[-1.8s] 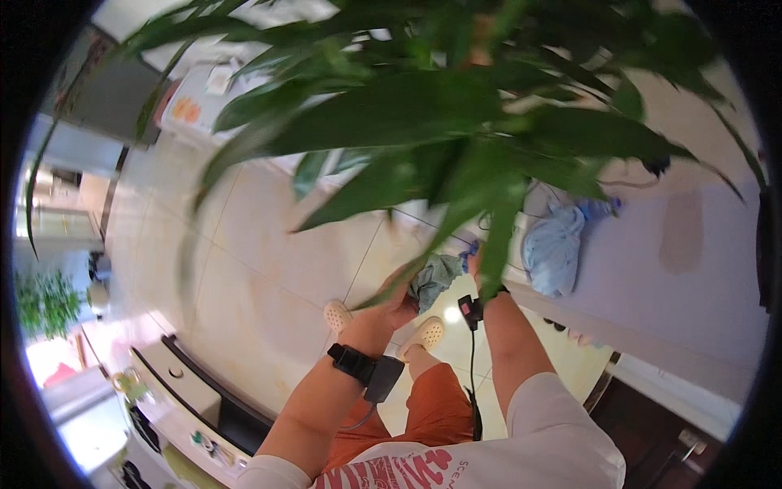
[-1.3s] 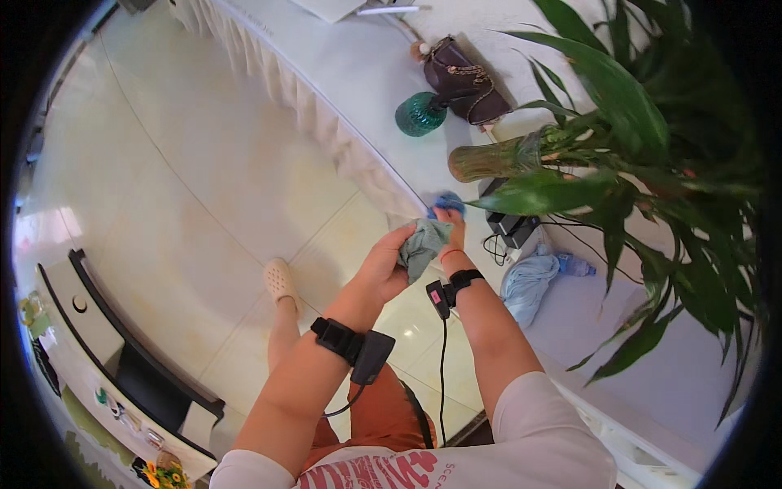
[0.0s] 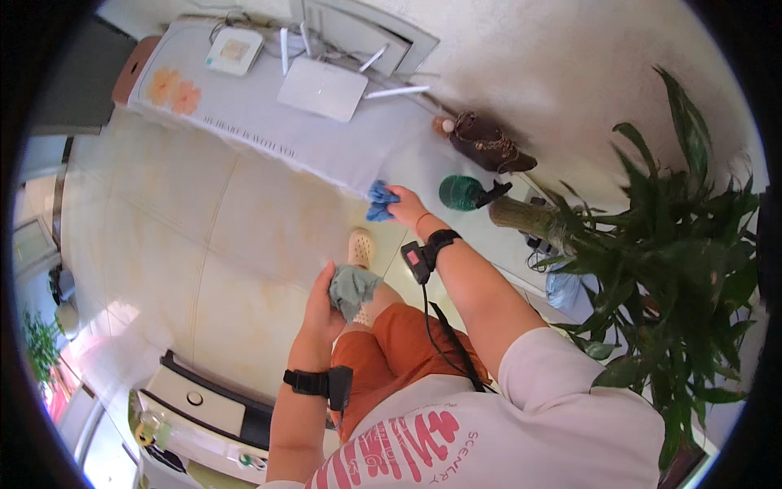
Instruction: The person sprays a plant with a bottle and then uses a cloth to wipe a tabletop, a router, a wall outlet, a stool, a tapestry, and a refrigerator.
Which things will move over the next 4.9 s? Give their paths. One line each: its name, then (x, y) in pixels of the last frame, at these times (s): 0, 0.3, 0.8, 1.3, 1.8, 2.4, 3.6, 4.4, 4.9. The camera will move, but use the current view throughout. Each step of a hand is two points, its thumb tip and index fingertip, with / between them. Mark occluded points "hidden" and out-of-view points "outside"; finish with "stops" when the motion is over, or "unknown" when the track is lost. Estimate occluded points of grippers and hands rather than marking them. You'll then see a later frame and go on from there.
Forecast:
green cloth: (352, 290) (386, 249) (386, 219) (354, 214) (376, 242) (517, 400) (577, 378) (503, 446) (501, 417)
blue cloth: (380, 200) (437, 183) (405, 176) (408, 187) (452, 259) (603, 381) (630, 365) (559, 433) (587, 396)
green spray bottle: (462, 192) (462, 192) (462, 192) (489, 215) (524, 378) outside outside outside outside
left hand: (329, 269)/(349, 270) (374, 218)/(379, 203) (407, 181)/(405, 179) (384, 177)/(389, 179) (456, 237)/(448, 262) (608, 382)/(587, 372) (648, 340)/(626, 362) (570, 431)/(554, 426) (600, 376)/(587, 393)
right hand: (390, 198)/(381, 181) (436, 182)/(436, 168) (466, 196)/(478, 217) (481, 204)/(494, 210) (562, 390)/(551, 392) outside (636, 464)/(649, 441) (648, 467)/(654, 457) (678, 466)/(686, 449)

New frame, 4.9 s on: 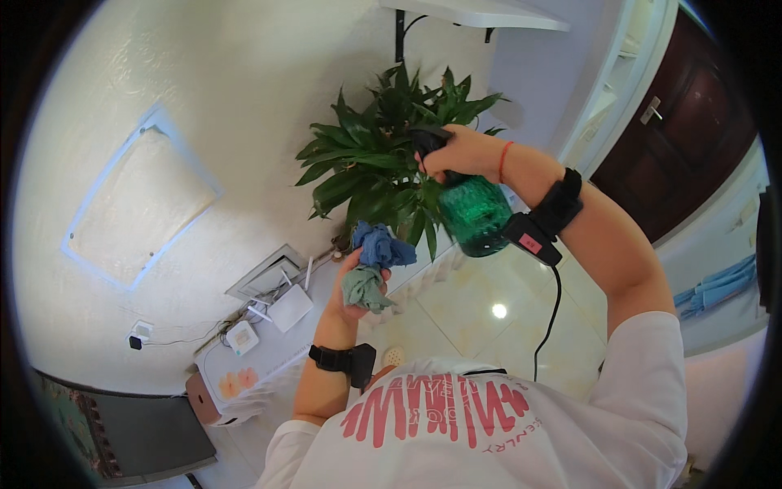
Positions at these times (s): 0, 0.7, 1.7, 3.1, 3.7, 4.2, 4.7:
green cloth: (365, 289) (352, 289) (363, 302) (374, 302) (374, 311) stops
blue cloth: (381, 246) (368, 250) (382, 267) (385, 273) (382, 280) (392, 280) (389, 281)
green spray bottle: (474, 213) (489, 181) (509, 204) (518, 280) (453, 282) (483, 232) (502, 264)
left hand: (359, 245)/(378, 247) (348, 249)/(363, 253) (366, 265)/(378, 271) (370, 268)/(382, 272) (367, 276)/(379, 281) (376, 276)/(387, 280) (373, 275)/(385, 283)
right hand: (430, 162)/(425, 157) (464, 124)/(467, 127) (477, 143)/(469, 135) (492, 233)/(485, 227) (432, 240)/(429, 230) (475, 177)/(474, 171) (494, 211)/(491, 207)

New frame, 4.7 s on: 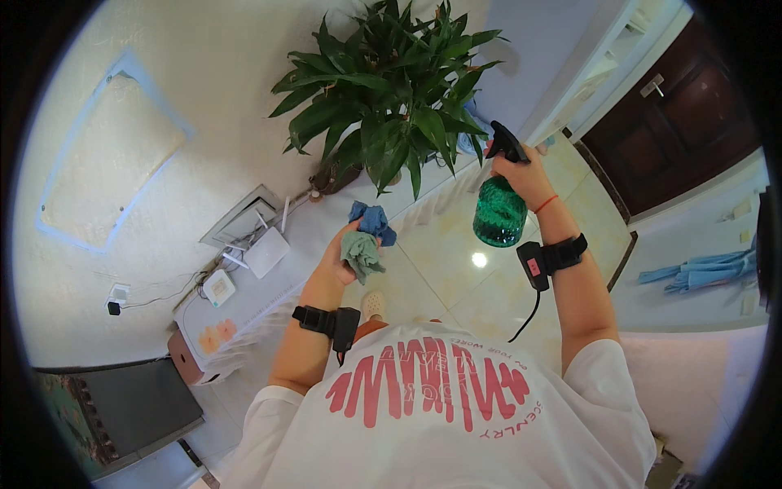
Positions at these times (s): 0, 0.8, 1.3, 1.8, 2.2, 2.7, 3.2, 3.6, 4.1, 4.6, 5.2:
green cloth: (360, 253) (319, 257) (283, 255) (279, 256) (274, 265) (297, 254) (316, 243) (337, 235) (332, 209) (298, 269) (269, 303)
blue cloth: (373, 222) (328, 225) (293, 228) (288, 231) (281, 240) (299, 232) (318, 218) (352, 206) (369, 200) (363, 176) (340, 210)
green spray bottle: (500, 210) (447, 231) (357, 184) (335, 231) (341, 218) (372, 196) (384, 194) stops
brown handbag with chain strap: (334, 178) (334, 178) (334, 178) (334, 178) (334, 178) (334, 178) (334, 178) (334, 178) (342, 175) (312, 229) (277, 260)
left hand: (356, 216)/(368, 225) (312, 221)/(327, 229) (284, 220)/(294, 228) (278, 227)/(285, 233) (272, 241)/(280, 245) (294, 234)/(299, 232) (312, 217)/(320, 221) (341, 206)/(345, 208) (328, 193)/(325, 189) (295, 252)/(294, 251) (266, 288)/(265, 284)
right hand: (494, 153)/(492, 148) (428, 175)/(423, 158) (374, 112)/(376, 102) (352, 206)/(359, 195) (351, 200)/(361, 202) (384, 190)/(388, 190) (396, 194)/(401, 192) (353, 207)/(358, 205) (366, 201)/(373, 193) (364, 180)/(367, 167) (346, 216)/(341, 208)

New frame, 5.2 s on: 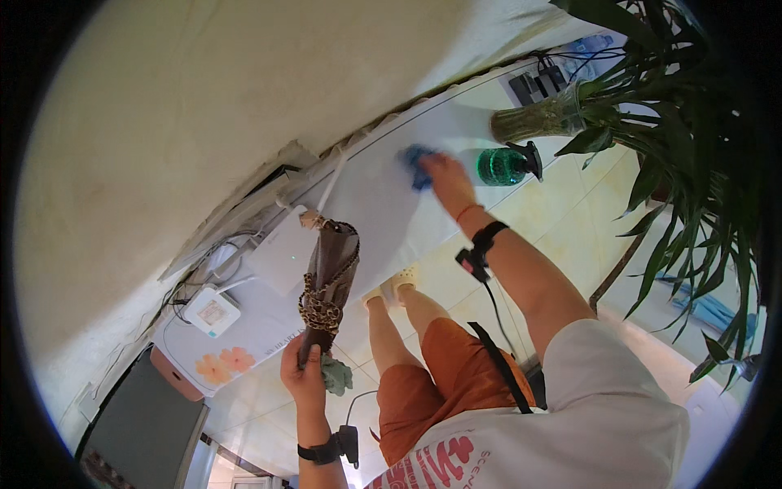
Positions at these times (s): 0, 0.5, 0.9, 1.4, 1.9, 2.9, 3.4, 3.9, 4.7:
green cloth: (335, 374) (333, 372) (347, 343) (423, 176) (401, 203) (320, 337) (307, 305) (299, 311) (304, 307)
blue cloth: (419, 166) (380, 194) (399, 218) (447, 225) (443, 218) (359, 185) (387, 242) (301, 209) (348, 218)
brown handbag with chain strap: (328, 285) (332, 279) (356, 243) (461, 106) (443, 117) (430, 124) stops
left hand: (318, 343)/(312, 332) (313, 338)/(306, 329) (333, 304)/(326, 298) (431, 133)/(422, 124) (391, 164)/(366, 145) (300, 316)/(289, 304) (284, 280)/(293, 277) (277, 285)/(286, 284) (284, 284)/(290, 280)
right hand: (430, 179)/(423, 164) (399, 199)/(393, 178) (413, 219)/(410, 215) (457, 232)/(459, 218) (442, 225)/(450, 208) (369, 205)/(359, 186) (401, 253)/(394, 237) (318, 240)/(305, 220) (368, 215)/(358, 205)

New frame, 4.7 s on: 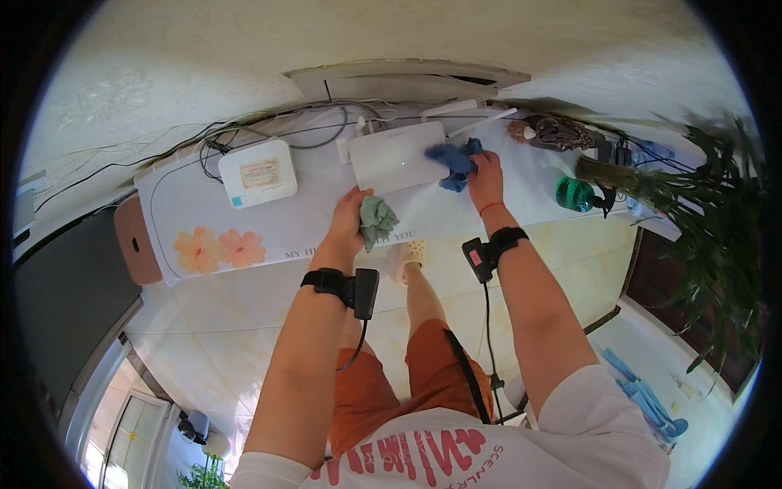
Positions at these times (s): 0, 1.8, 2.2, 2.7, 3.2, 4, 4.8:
green cloth: (376, 220) (369, 221) (297, 233) (273, 221) (251, 213) (261, 301) (181, 302)
blue cloth: (455, 163) (386, 244) (383, 220) (334, 201) (268, 243) (295, 244) (198, 233)
small white modem with label: (258, 174) (258, 174) (258, 174) (269, 165) (252, 151) (263, 169) (263, 169)
left hand: (371, 185)/(374, 187) (358, 185)/(349, 183) (273, 207)/(264, 211) (255, 185)/(260, 186) (238, 171)/(252, 177) (232, 273)/(244, 266) (163, 280)/(172, 275)
right hand: (474, 170)/(471, 157) (403, 216)/(404, 195) (386, 234)/(390, 216) (339, 206)/(337, 181) (279, 251)/(273, 245) (303, 248)/(303, 228) (211, 230)/(204, 207)

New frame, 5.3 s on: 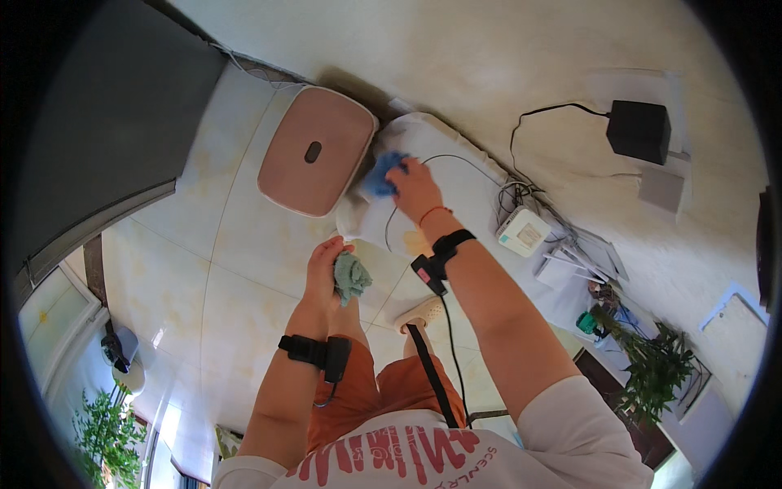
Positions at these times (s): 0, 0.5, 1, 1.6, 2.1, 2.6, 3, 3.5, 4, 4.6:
green cloth: (351, 276) (361, 277) (415, 304) (289, 289) (190, 184) (193, 196) (225, 215) (224, 251) (234, 200) (257, 198)
blue cloth: (385, 175) (468, 238) (454, 272) (672, 187) (653, 132) (610, 112) (536, 185) (356, 270) (346, 187) (343, 182)
left hand: (338, 239)/(341, 236) (361, 239)/(360, 235) (430, 267)/(420, 249) (294, 237)/(303, 231) (196, 121)/(212, 124) (214, 134)/(226, 141) (243, 161)/(257, 169) (235, 204)/(244, 197) (256, 167)/(258, 161) (282, 171)/(271, 154)
right hand: (396, 189)/(395, 173) (464, 253)/(469, 248) (471, 269)/(465, 249) (672, 193)/(695, 194) (649, 135)/(675, 127) (632, 124)/(642, 106) (555, 187)/(579, 155) (358, 257)/(369, 241) (361, 192)/(369, 176) (358, 189)/(372, 168)

